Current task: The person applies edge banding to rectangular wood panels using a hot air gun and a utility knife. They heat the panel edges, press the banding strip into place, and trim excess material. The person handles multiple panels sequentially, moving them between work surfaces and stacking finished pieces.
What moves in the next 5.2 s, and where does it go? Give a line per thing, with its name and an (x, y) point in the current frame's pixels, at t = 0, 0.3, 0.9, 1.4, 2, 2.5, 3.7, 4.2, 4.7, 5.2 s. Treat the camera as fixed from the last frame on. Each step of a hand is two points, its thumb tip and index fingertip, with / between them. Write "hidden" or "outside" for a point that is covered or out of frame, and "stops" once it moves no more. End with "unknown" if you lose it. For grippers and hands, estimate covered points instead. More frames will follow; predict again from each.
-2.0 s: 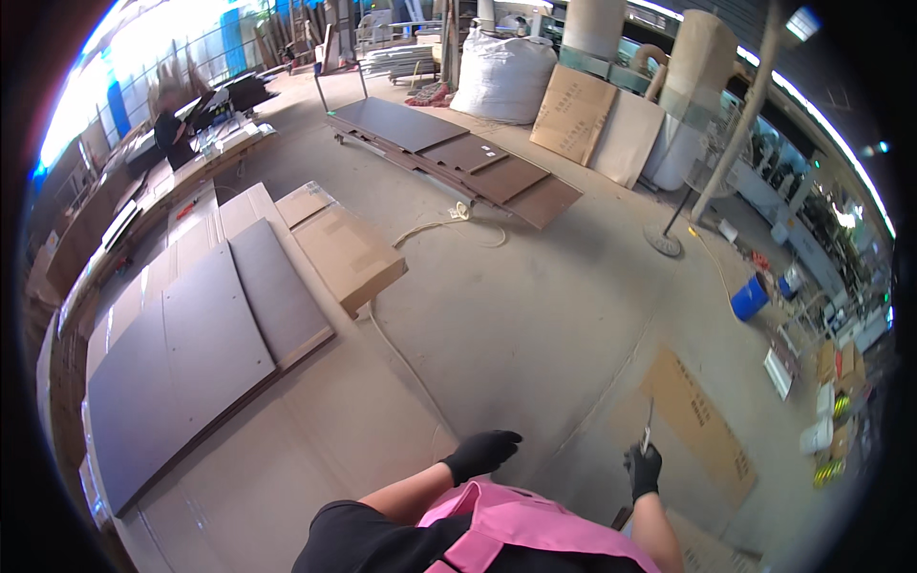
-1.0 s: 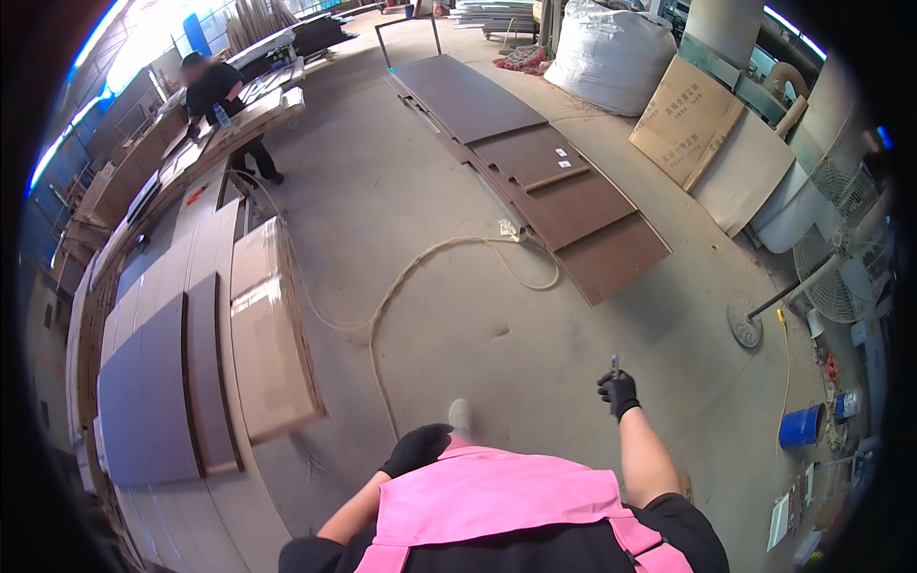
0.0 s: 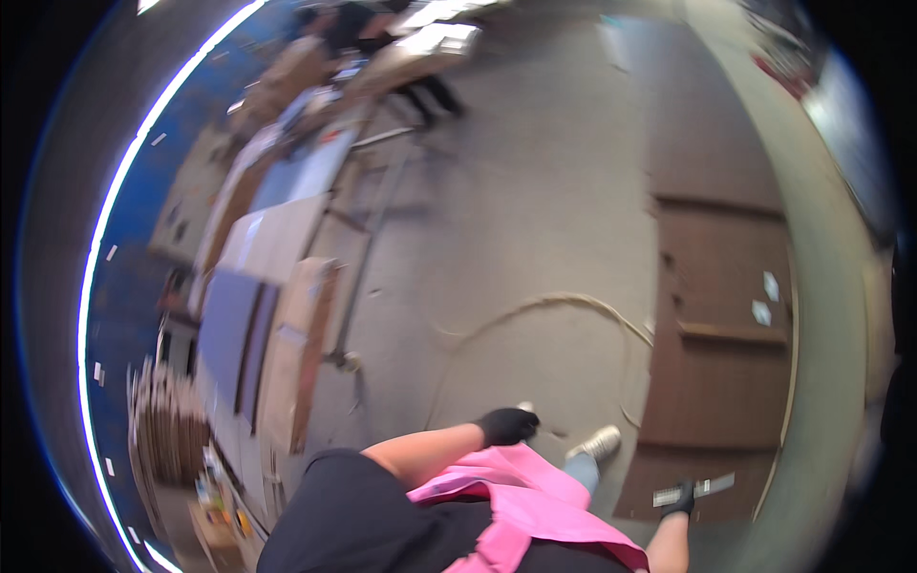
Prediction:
metal utility knife: (693, 491) (678, 491) (694, 467) (705, 473) (693, 512) (680, 532) outside outside hidden (802, 466)
large brown wood panel: (712, 365) (712, 365) (720, 368) (726, 372) (719, 371) (726, 377) (713, 432) (767, 376) (796, 406) (718, 358)
narrow brown panel with pale groove: (731, 321) (731, 321) (731, 321) (737, 330) (734, 335) (735, 342) (721, 322) (737, 274) (725, 283) hidden
left hand: (529, 434)/(535, 426) (591, 394)/(590, 397) (649, 367)/(650, 381) (639, 373)/(637, 392) (619, 401)/(616, 418) (618, 417)/(604, 421) (693, 324)/(704, 314) (653, 357)/(655, 372) (686, 397)/(691, 411) (616, 341)/(629, 351)
right hand: (687, 476)/(678, 476) (681, 478)/(673, 477) (697, 458)/(689, 452) (709, 460)/(701, 458) (694, 500)/(689, 497) (678, 520)/(672, 519) outside outside unknown

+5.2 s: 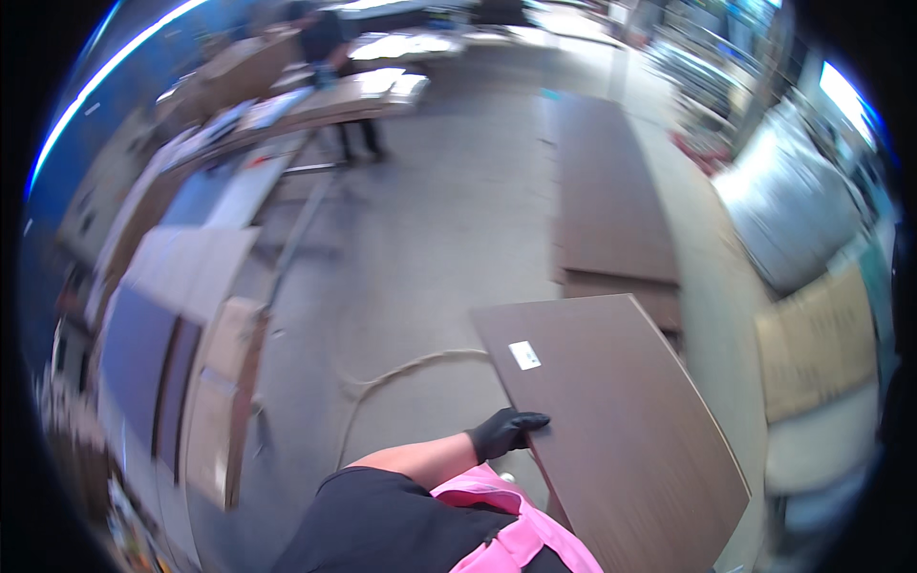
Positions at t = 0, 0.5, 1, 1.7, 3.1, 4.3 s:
metal utility knife: (691, 526) (588, 305) (259, 228) (200, 263) (288, 195) (236, 205)
large brown wood panel: (623, 430) (312, 320) (182, 352) (176, 355) (176, 345) (176, 345)
left hand: (541, 417)/(550, 422) (263, 409)/(272, 396) (192, 454)/(190, 447) (215, 440)/(225, 441) (257, 241)/(265, 243) (205, 173)/(198, 181)
right hand: (708, 571)/(698, 572) (595, 281)/(593, 290) (262, 220)/(269, 221) (202, 272)/(208, 271) (287, 208)/(290, 212) (282, 176)/(283, 173)

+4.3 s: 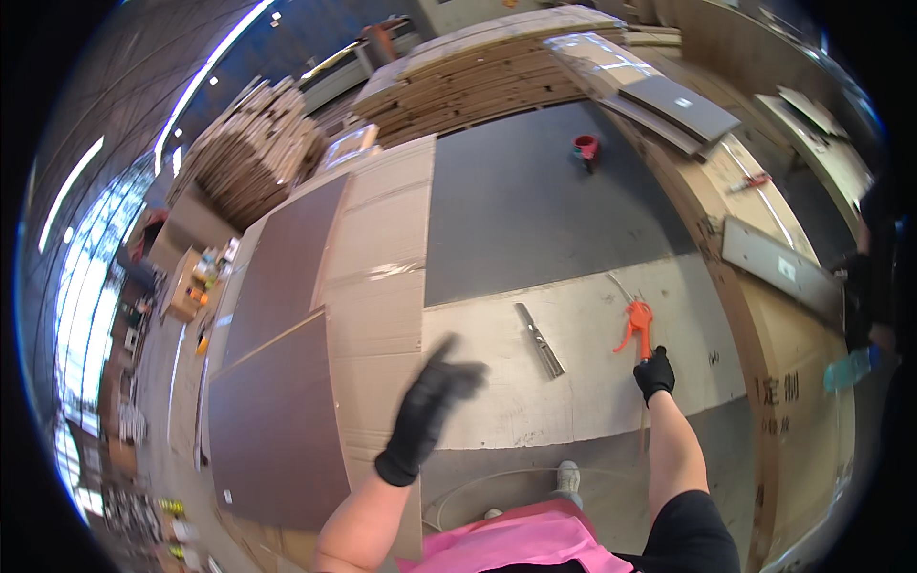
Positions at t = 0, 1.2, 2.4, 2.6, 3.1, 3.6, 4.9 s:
large brown wood panel: (272, 430) (272, 430) (294, 414) (308, 397) (281, 420) (292, 408) (294, 403)
orange air gun with hose: (639, 324) (294, 388) (377, 549) (379, 556) (366, 516) (330, 523) (235, 475)
left hand: (456, 386)/(448, 344) (288, 513)/(293, 503) (341, 494)/(332, 474) (328, 469)/(321, 455) (333, 522)/(326, 511) (326, 519)/(314, 502) (255, 508)/(242, 491)
right hand: (644, 365)/(654, 355) (313, 394)/(324, 400) (407, 559)/(408, 532) (414, 562)/(415, 550) (397, 526)/(400, 519) (361, 527)/(364, 519) (262, 472)/(269, 468)

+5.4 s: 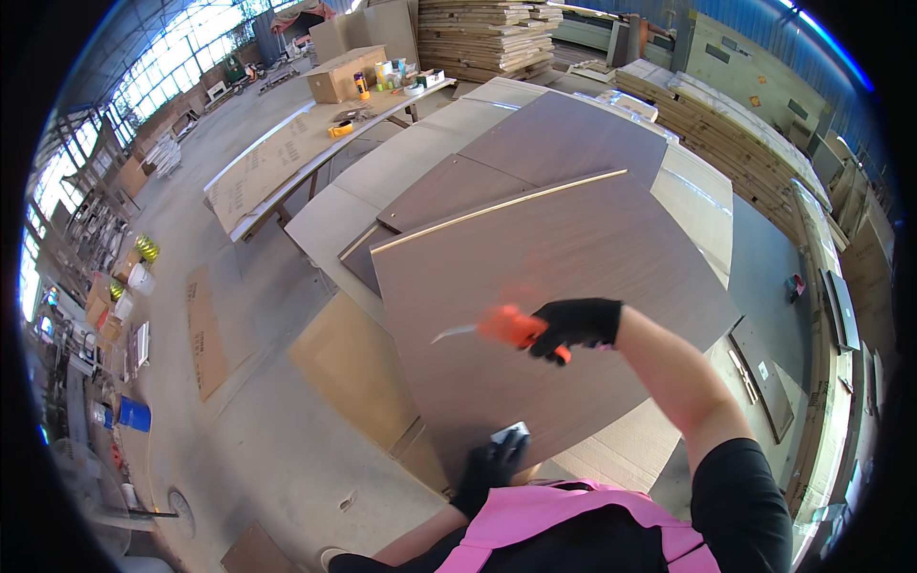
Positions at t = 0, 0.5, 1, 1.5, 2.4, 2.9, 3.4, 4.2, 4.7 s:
large brown wood panel: (545, 301) (554, 324) (564, 310) (566, 305) (567, 316) (581, 314) (597, 289) stops
orange air gun with hose: (516, 328) (595, 312) (595, 397) (562, 430) (662, 443) (698, 414) (778, 408) (789, 447) (789, 447)
narrow brown panel with drilled holes: (762, 375) (762, 375) (762, 375) (762, 375) (762, 375) (762, 375) (762, 375) (762, 378) (789, 356)
left hand: (513, 463)/(524, 437) (476, 443)/(482, 435) (510, 440)/(521, 440) (428, 335)/(436, 347) (483, 389)/(479, 379) (520, 466)/(525, 469) (478, 494)/(497, 501) (717, 340)/(707, 324) (787, 316)/(774, 312)
right hand: (539, 349)/(537, 351) (601, 348)/(595, 341) (620, 411)/(613, 403) (599, 444)/(595, 437) (683, 460)/(673, 453) (687, 445)/(681, 439) (761, 416)/(759, 421) (754, 436)/(771, 434) (782, 419)/(774, 414)

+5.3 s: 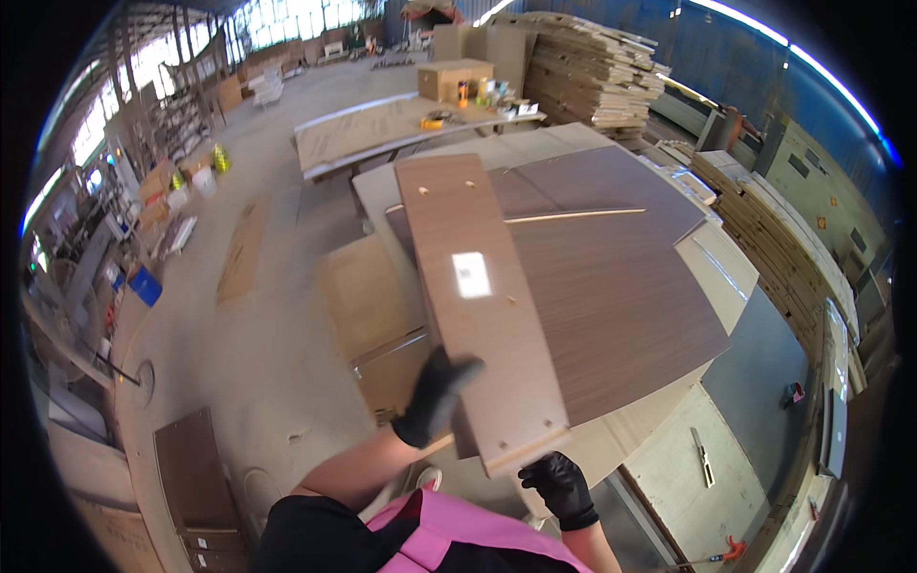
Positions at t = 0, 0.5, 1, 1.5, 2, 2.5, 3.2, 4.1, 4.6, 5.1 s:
large brown wood panel: (587, 315) (573, 310) (582, 272) (569, 296) (528, 294) (494, 316) (507, 300) (488, 303) stops
orange air gun with hose: (732, 552) (732, 552) (732, 552) (732, 552) (732, 552) (732, 552) (732, 552) (755, 528) (588, 364) (449, 298)
narrow brown panel with drilled holes: (480, 301) (333, 301) (441, 271) (421, 236) (393, 214) hidden hidden hidden hidden hidden
left hand: (478, 365)/(477, 345) (347, 323)/(352, 317) (458, 287)/(461, 288) (463, 281)/(462, 298) (422, 372)/(433, 375) (318, 325)/(328, 333) (477, 385)/(495, 360) (620, 436)/(633, 402) (593, 417)/(591, 428) (426, 371)/(436, 377)
right hand: (548, 463)/(534, 460) (527, 431)/(514, 431) (571, 420)/(549, 427) (522, 445)/(536, 434) (467, 422)/(457, 424) (547, 417)/(536, 415) (638, 512)/(637, 505) (724, 542)/(729, 534) (565, 480)/(569, 469) (433, 304)/(434, 308)

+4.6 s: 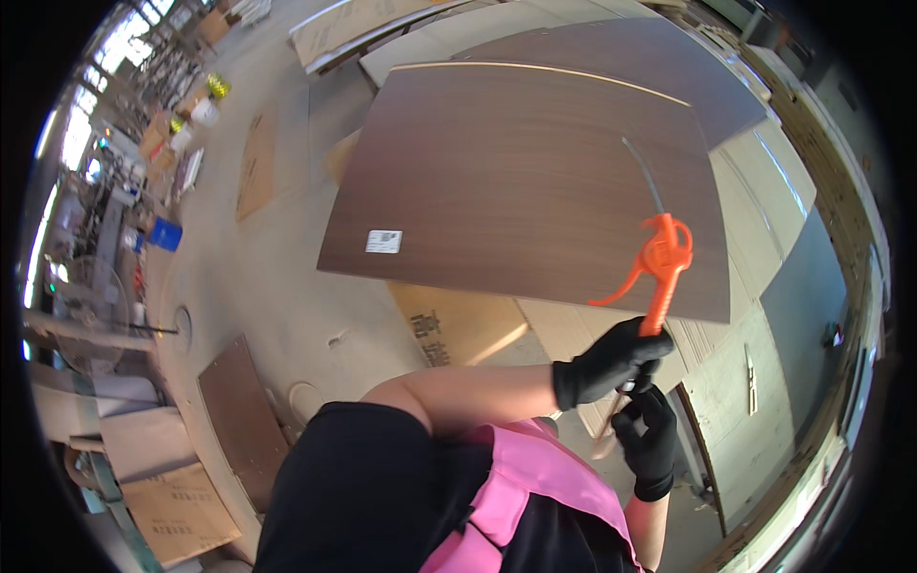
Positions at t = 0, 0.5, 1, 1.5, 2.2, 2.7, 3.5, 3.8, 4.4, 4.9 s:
large brown wood panel: (530, 179) (530, 179) (538, 189) (536, 196) (535, 188) (554, 186) (568, 176) (576, 181) (618, 201) (584, 194)
orange air gun with hose: (663, 265) (472, 172) (472, 108) (428, 135) (528, 132) (588, 282) (718, 437) (752, 429) stops
left hand: (674, 341)/(668, 352) (469, 276)/(482, 282) (379, 187)/(368, 168) (382, 138)/(384, 150) (399, 189)/(390, 161) (441, 219)/(444, 185) (487, 316)/(499, 273) (515, 330)/(518, 278) (675, 352)/(697, 311) (492, 326)/(501, 277)
right hand: (629, 408)/(634, 393) (473, 186)/(473, 189) (475, 134)/(484, 137) (439, 153)/(446, 158) (513, 175)/(522, 183) (568, 316)/(573, 319) (699, 441)/(697, 445) (744, 426)/(756, 430) (737, 389)/(739, 383) (730, 373)/(735, 361)

